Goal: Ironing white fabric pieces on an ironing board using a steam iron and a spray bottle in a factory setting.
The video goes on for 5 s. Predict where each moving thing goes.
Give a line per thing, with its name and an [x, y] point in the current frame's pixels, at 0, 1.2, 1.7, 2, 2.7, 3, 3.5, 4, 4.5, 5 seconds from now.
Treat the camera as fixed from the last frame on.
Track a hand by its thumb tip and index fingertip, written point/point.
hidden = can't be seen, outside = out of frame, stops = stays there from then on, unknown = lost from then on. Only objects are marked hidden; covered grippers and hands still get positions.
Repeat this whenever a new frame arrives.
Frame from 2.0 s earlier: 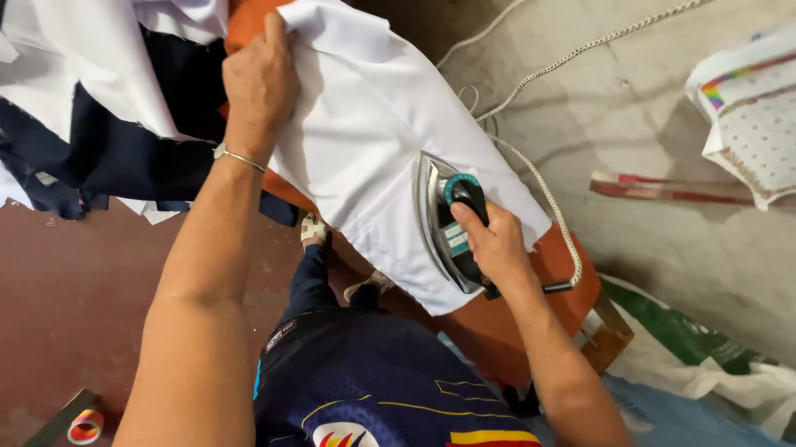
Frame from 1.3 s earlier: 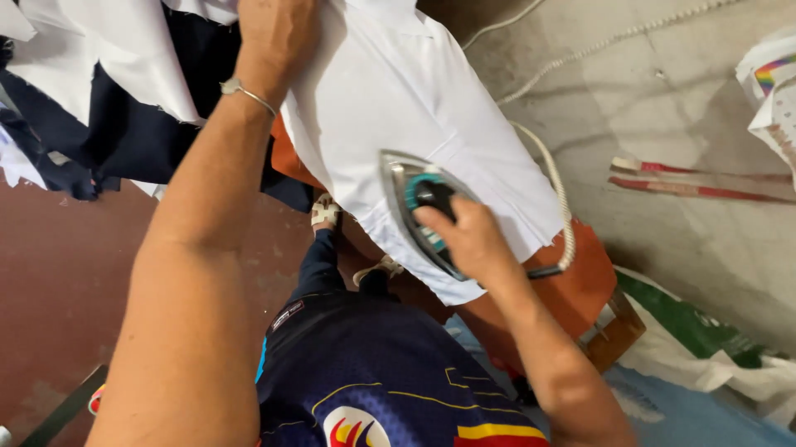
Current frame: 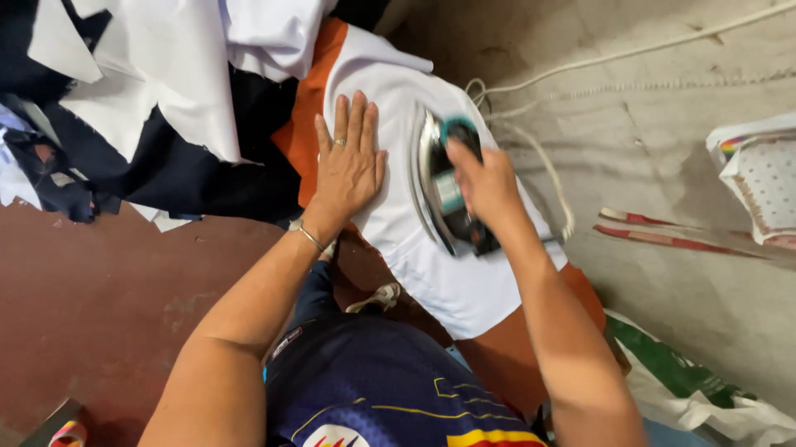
black and teal steam iron: [453, 186] [500, 306] [520, 298] [489, 285] [432, 256] [452, 285] [492, 339] [516, 331] [430, 260] [448, 273]
white fabric piece: [404, 180] [438, 186] [464, 209] [453, 202] [453, 195] [450, 202] [454, 216] [453, 217] [438, 195] [428, 178]
left hand: [386, 153]/[373, 105] [463, 225]/[480, 198] [479, 215]/[493, 171] [420, 169]/[409, 114] [386, 122]/[346, 81] [359, 151]/[326, 154] [349, 142]/[325, 159] [349, 141]/[326, 154] [338, 136]/[325, 160] [340, 128]/[333, 125]
right hand: [449, 146]/[458, 182] [504, 287]/[511, 309] [525, 284]/[535, 310] [489, 274]/[508, 298] [430, 243]/[439, 258] [448, 279]/[459, 293] [495, 343]/[511, 364] [521, 325]/[543, 356] [424, 240]/[447, 268] [445, 252]/[458, 280]

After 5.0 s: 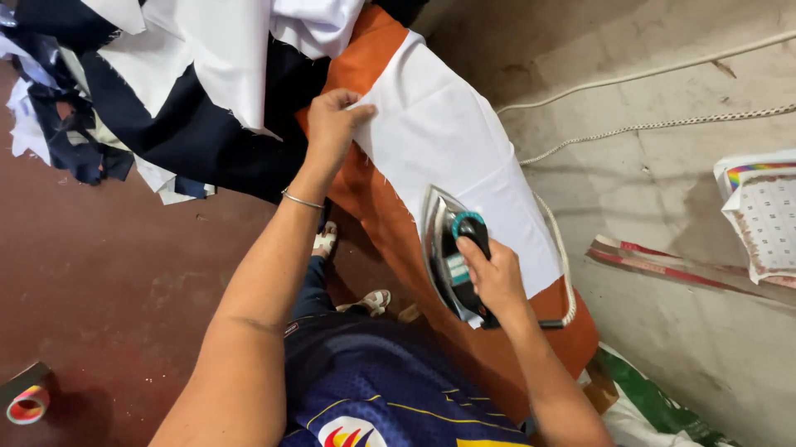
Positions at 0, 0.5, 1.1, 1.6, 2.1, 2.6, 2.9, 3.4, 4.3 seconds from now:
black and teal steam iron: [459, 258] [405, 146] [428, 227] [484, 306] [471, 248] [472, 265] [452, 254] [427, 278] [472, 231]
white fabric piece: [453, 161] [474, 157] [463, 168] [461, 179] [457, 164] [454, 168] [452, 167] [456, 182] [438, 160]
left hand: [372, 107]/[366, 104] [354, 107]/[352, 95] [352, 108]/[343, 101] [349, 104]/[346, 101] [350, 102]/[347, 101] [345, 98]/[342, 92] [343, 98]/[340, 94] [344, 93]/[344, 91] [342, 87]/[327, 100]
right hand: [459, 236]/[467, 267] [396, 108]/[414, 149] [397, 229]/[412, 245] [487, 303]/[494, 321] [479, 224]/[479, 253] [474, 241]/[480, 270] [449, 234]/[463, 259] [395, 299]/[427, 309] [469, 209]/[479, 237]

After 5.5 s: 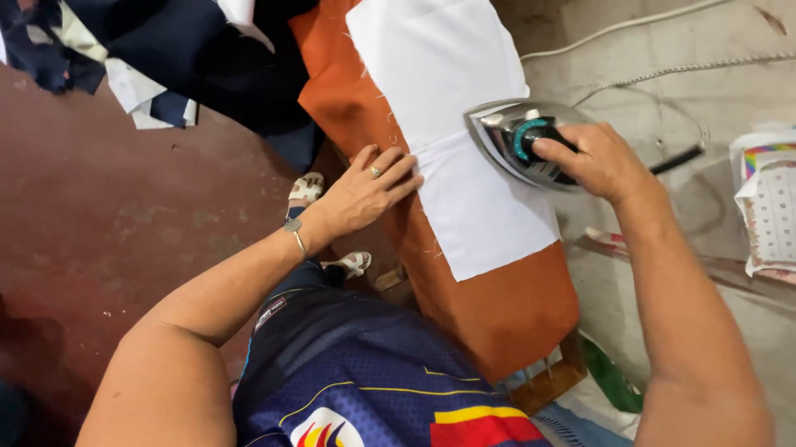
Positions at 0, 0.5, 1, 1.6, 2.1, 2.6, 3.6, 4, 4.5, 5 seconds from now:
black and teal steam iron: [537, 144] [504, 143] [502, 139] [440, 159] [507, 150] [412, 174] [531, 170] [453, 222] [470, 307] [533, 343]
white fabric piece: [448, 130] [448, 130] [448, 130] [448, 130] [448, 130] [448, 130] [448, 130] [467, 118] [447, 118] [397, 118]
left hand: [404, 189]/[419, 178] [382, 178]/[390, 169] [377, 158]/[373, 165] [361, 127]/[363, 129] [366, 121]/[363, 121] [401, 105]/[379, 61] [425, 133]/[435, 78] [405, 89]/[401, 33] [363, 54]/[349, 51] [231, 107]/[213, 97]
right hand: [530, 147]/[554, 167] [498, 172]/[521, 163] [495, 167]/[519, 156] [415, 203]/[452, 185] [497, 173]/[523, 166] [368, 221]/[419, 209] [551, 131]/[543, 154] [457, 203]/[457, 195] [471, 287]/[472, 273] [556, 326]/[545, 322]

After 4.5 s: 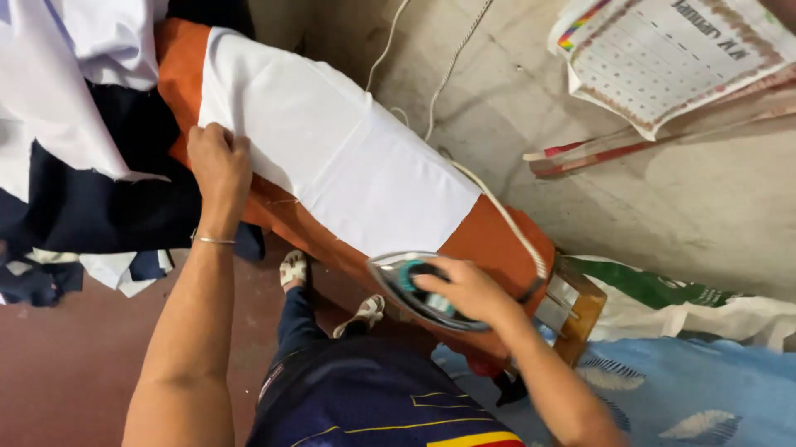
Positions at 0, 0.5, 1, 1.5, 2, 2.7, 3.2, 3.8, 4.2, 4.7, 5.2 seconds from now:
black and teal steam iron: [429, 291] [518, 292] [447, 243] [345, 139] [472, 254] [451, 264] [440, 216] [422, 203] [365, 159] [398, 191] [329, 129]
white fabric piece: [336, 149] [301, 171] [304, 149] [281, 141] [307, 157] [328, 156] [315, 148] [313, 151] [307, 153] [315, 149] [290, 149]
left hand: [242, 140]/[229, 145] [164, 238]/[147, 238] [329, 196]/[321, 160] [346, 220]/[345, 204] [338, 256]/[337, 258] [376, 207]/[381, 177] [367, 204]/[359, 158] [316, 168]/[294, 127] [313, 166]/[291, 126] [203, 82]/[188, 81] [136, 89]/[139, 76]
right hand: [414, 274]/[421, 261] [526, 265]/[519, 268] [445, 224]/[447, 227] [328, 103]/[351, 126] [470, 233]/[477, 245] [450, 254]/[457, 259] [435, 205]/[448, 209] [417, 188]/[434, 199] [348, 132]/[372, 147] [390, 169]/[410, 187] [313, 91]/[347, 115]

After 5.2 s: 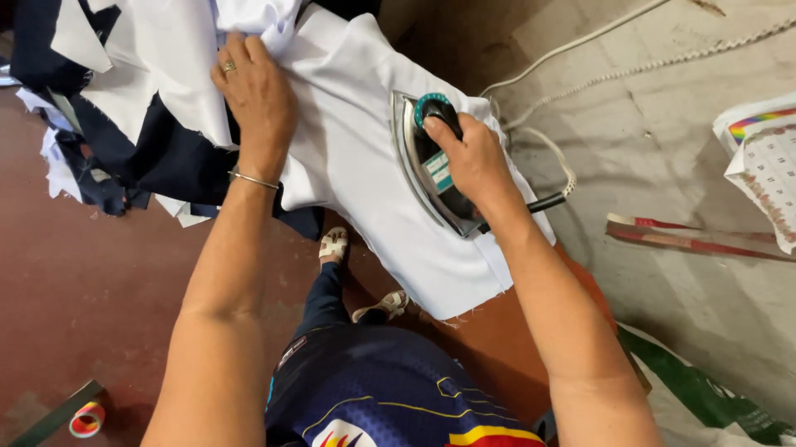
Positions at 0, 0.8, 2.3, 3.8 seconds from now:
black and teal steam iron: [435, 161] [449, 170] [529, 266] [509, 248]
white fabric piece: [386, 161] [388, 167] [424, 180] [419, 178]
left hand: [257, 66]/[263, 54] [389, 143]/[367, 88] [447, 186]/[432, 131] [429, 285]/[423, 282]
right hand: [433, 122]/[457, 151] [440, 137]/[460, 156] [539, 255]/[538, 237] [513, 229]/[524, 239]

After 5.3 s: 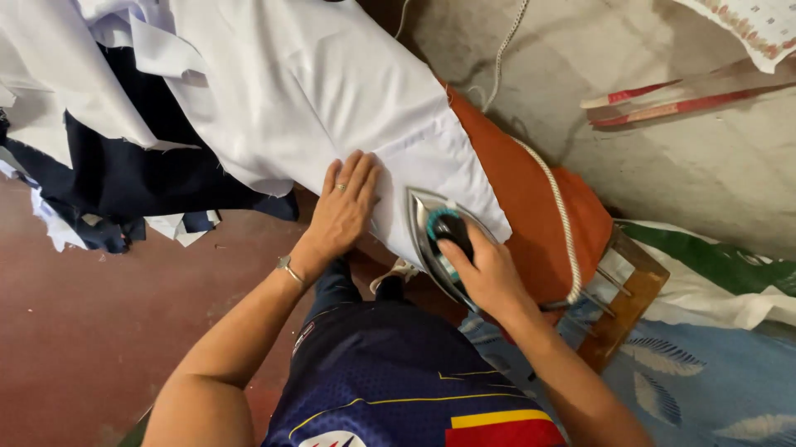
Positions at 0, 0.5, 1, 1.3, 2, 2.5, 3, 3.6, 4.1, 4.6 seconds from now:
black and teal steam iron: [448, 246] [461, 201] [451, 165] [475, 205] [470, 183] [508, 267] [458, 174] [460, 180] [476, 200] [601, 281]
white fabric piece: [342, 118] [336, 120] [333, 117] [328, 120] [341, 128] [348, 132] [352, 132] [329, 124] [325, 135] [349, 127]
left hand: [378, 197]/[377, 168] [381, 196]/[378, 164] [403, 183]/[406, 151] [403, 185]/[403, 154] [404, 150]/[424, 125] [427, 159]/[440, 123] [338, 134]/[321, 89] [368, 145]/[348, 100] [354, 148]/[331, 106] [320, 188]/[267, 165]
right hand: [437, 235]/[448, 213] [465, 171]/[477, 170] [451, 129]/[466, 127] [472, 175]/[487, 163] [477, 153]/[483, 171] [516, 255]/[513, 251] [453, 134]/[468, 149] [458, 142]/[472, 153] [466, 157]/[478, 161] [614, 259]/[612, 266]

